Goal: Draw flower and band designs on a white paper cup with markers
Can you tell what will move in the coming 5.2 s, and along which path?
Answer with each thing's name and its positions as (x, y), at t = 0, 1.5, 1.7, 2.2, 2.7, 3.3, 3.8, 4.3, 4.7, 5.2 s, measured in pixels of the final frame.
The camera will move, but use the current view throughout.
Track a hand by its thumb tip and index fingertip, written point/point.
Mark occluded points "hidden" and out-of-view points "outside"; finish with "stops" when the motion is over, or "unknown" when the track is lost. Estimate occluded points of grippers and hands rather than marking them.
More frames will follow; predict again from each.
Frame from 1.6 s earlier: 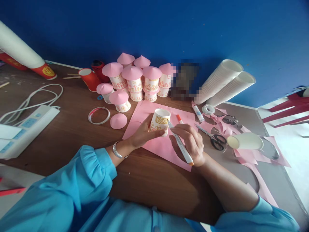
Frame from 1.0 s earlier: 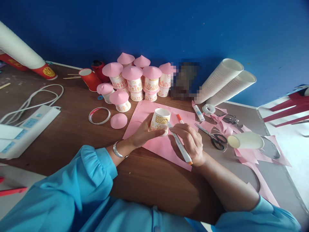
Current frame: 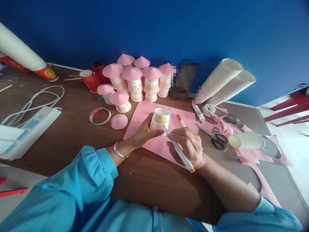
white marker with orange end: (180, 151) (178, 148) (179, 146) (179, 124) (172, 125) (181, 123) (180, 121) (180, 120) (179, 121) (176, 123)
left hand: (167, 131)/(162, 117) (168, 131)/(161, 117) (168, 130)/(162, 118) (168, 129)/(159, 116) (168, 130)/(157, 117) (153, 116)/(165, 116) (163, 132)/(161, 115) (165, 132)/(159, 115) (167, 132)/(161, 114) (168, 133)/(159, 115)
right hand: (169, 140)/(166, 136) (169, 138)/(165, 132) (170, 137)/(167, 131) (166, 129)/(171, 116) (161, 136)/(167, 116) (164, 133)/(175, 117) (163, 132)/(174, 114) (164, 131)/(173, 113) (164, 129)/(171, 115) (163, 134)/(168, 116)

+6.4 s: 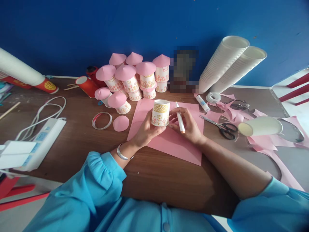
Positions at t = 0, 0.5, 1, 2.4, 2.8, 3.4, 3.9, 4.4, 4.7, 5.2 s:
white marker with orange end: (180, 118) (179, 119) (179, 118) (192, 121) (186, 148) (184, 143) (184, 143) (184, 143) (185, 130) (186, 120)
right hand: (167, 127)/(171, 114) (167, 127)/(171, 116) (166, 127)/(171, 115) (179, 117)/(178, 114) (173, 138)/(172, 137) (172, 136)/(169, 136) (172, 135)/(169, 136) (172, 136)/(169, 136) (174, 131)/(171, 122) (175, 121)/(176, 113)

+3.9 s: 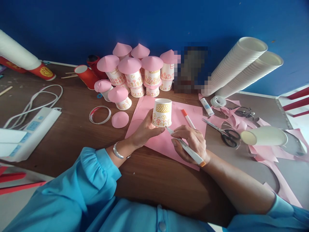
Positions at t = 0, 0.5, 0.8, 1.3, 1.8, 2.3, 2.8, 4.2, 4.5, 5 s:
white marker with orange end: (186, 148) (187, 147) (190, 133) (190, 122) (197, 139) (189, 148) (188, 147) (186, 146) stops
left hand: (168, 129)/(163, 112) (167, 128)/(163, 112) (167, 127)/(161, 109) (170, 131)/(163, 114) (165, 124)/(165, 114) (162, 120)/(162, 106) (162, 120)/(164, 106) (167, 125)/(165, 112) stops
right hand: (174, 137)/(171, 139) (174, 138)/(172, 138) (177, 134)/(175, 124) (178, 122)/(180, 114) (186, 140)/(180, 120) (175, 143)/(173, 134) (174, 143)/(172, 133) (173, 143)/(170, 131) (173, 142)/(170, 132) (174, 140)/(169, 129)

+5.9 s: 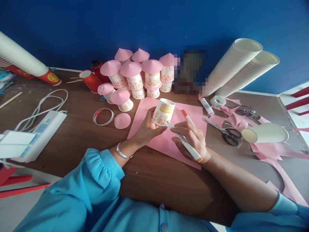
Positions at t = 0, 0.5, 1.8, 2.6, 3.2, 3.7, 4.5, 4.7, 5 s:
white paper cup with flower and band drawings: (164, 113) (162, 110) (170, 120) (169, 127) stops
white marker with orange end: (186, 143) (186, 143) (188, 113) (193, 122) (194, 122) (195, 121) (197, 123) (207, 130) (227, 120)
orange marker cap: hidden hidden hidden (161, 117) (161, 117) (160, 115) (158, 112) (157, 107) (165, 98)
left hand: (170, 126)/(162, 109) (167, 124)/(163, 113) (172, 133)/(164, 116) (159, 123)/(156, 102) (159, 118)/(159, 114) (169, 108)/(167, 101) (157, 114)/(158, 115) (159, 110)/(158, 110) (168, 99)/(164, 94)
right hand: (174, 137)/(169, 130) (173, 139)/(169, 132) (184, 116)/(181, 107) (196, 123)/(190, 117) (195, 123)/(191, 117) (194, 122)/(190, 116) (193, 123)/(190, 118) (197, 122)/(192, 117) (216, 111)/(210, 109)

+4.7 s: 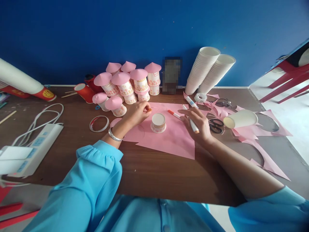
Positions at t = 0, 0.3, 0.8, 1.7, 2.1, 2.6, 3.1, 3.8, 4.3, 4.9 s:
white marker with orange end: (191, 121) (198, 107) (184, 116) (185, 113) (182, 112) (171, 102) (169, 105) stops
white marker with red end: (176, 115) (176, 115) (176, 115) (176, 115) (176, 115) (176, 115) (177, 115) (169, 111) (177, 104) (170, 111)
orange marker cap: (148, 108) (151, 98) (157, 106) (162, 111) (162, 111) (159, 100) (165, 101) stops
red marker cap: (170, 111) (170, 111) (170, 111) (170, 111) (170, 111) (170, 111) (171, 111) (160, 108) (149, 108) hidden
left hand: (149, 111)/(149, 110) (153, 99)/(150, 95) (155, 107)/(157, 102) (160, 110)/(163, 110) (160, 109)/(161, 110) (153, 105)/(158, 95) (148, 103)/(152, 99) (164, 111)/(163, 107) (152, 107)/(149, 108) (159, 129)/(163, 108)
right hand: (182, 115)/(178, 112) (186, 100)/(185, 101) (170, 113)/(171, 112) (170, 109)/(172, 113) (170, 108)/(172, 112) (178, 101)/(179, 104) (176, 112)/(176, 115) (167, 112)/(167, 113) (177, 105)/(175, 102) (171, 113)/(164, 109)

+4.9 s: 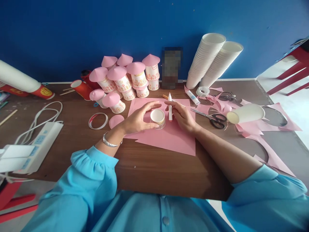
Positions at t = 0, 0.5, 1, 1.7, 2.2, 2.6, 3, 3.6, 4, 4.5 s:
white paper cup with flower and band drawings: (157, 119) (150, 114) stops
white marker with red end: (170, 108) (179, 109) (164, 146) (168, 141) stops
left hand: (159, 126)/(162, 104) (150, 108)/(155, 106) (149, 108)/(155, 106) (153, 110)/(157, 107) (154, 111)/(157, 109) (154, 111)/(157, 109) (153, 111)/(157, 109) (148, 108)/(154, 106) stops
right hand: (171, 109)/(164, 106) (174, 107)/(173, 105) (158, 141)/(155, 141) (161, 135)/(159, 137) (160, 134)/(159, 137) stops

